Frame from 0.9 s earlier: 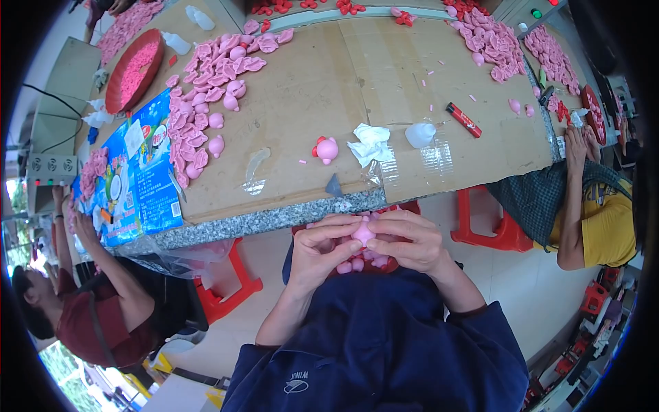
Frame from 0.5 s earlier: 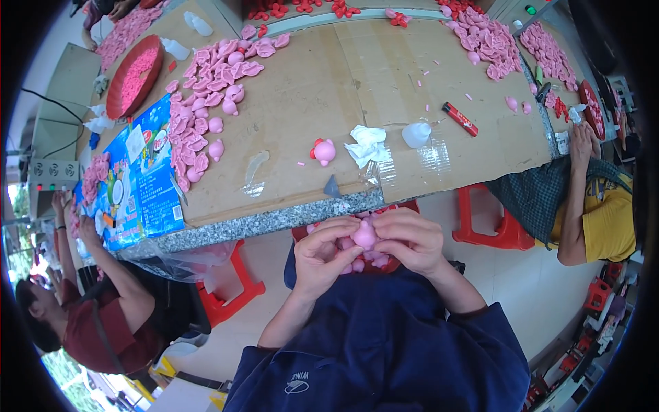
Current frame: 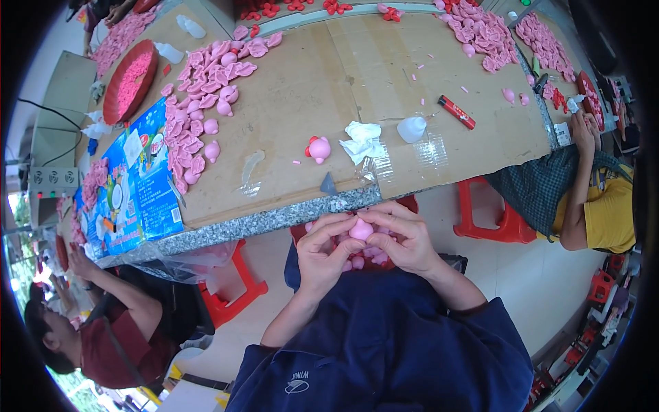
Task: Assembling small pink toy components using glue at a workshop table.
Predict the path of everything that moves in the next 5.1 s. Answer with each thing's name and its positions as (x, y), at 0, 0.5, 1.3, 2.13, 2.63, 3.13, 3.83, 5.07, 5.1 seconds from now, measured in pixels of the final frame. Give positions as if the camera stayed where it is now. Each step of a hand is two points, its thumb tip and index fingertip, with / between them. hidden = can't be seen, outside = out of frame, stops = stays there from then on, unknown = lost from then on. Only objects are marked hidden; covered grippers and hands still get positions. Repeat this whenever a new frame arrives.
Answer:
pink round toy figure: (360, 230) (355, 241) (357, 235) (356, 235) (356, 234) (360, 230) hidden (344, 222) (344, 222)
translucent glue bottle: (412, 130) (412, 130) (412, 130) (412, 130) (412, 130) (412, 130) (412, 130) (407, 244) (407, 244)
right hand: (369, 238)/(362, 214) (382, 238)/(377, 214) (366, 239)/(358, 224) (366, 239)/(358, 224) (366, 237)/(358, 224) (368, 236)/(361, 217) unknown

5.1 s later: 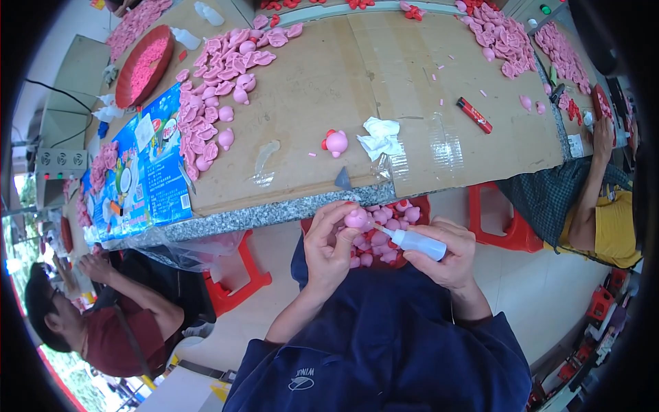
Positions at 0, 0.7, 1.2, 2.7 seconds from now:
pink round toy figure: (356, 217) (357, 218) (356, 217) (354, 232)
translucent glue bottle: (419, 243) (415, 243) (414, 245) (442, 142)
left hand: (355, 226)/(354, 206) (357, 227)/(354, 206) (357, 226)/(353, 204) (366, 249)/(352, 226)
right hand: (406, 253)/(413, 227) (404, 252)/(408, 228) (404, 253)/(408, 229) (377, 148)/(372, 130)

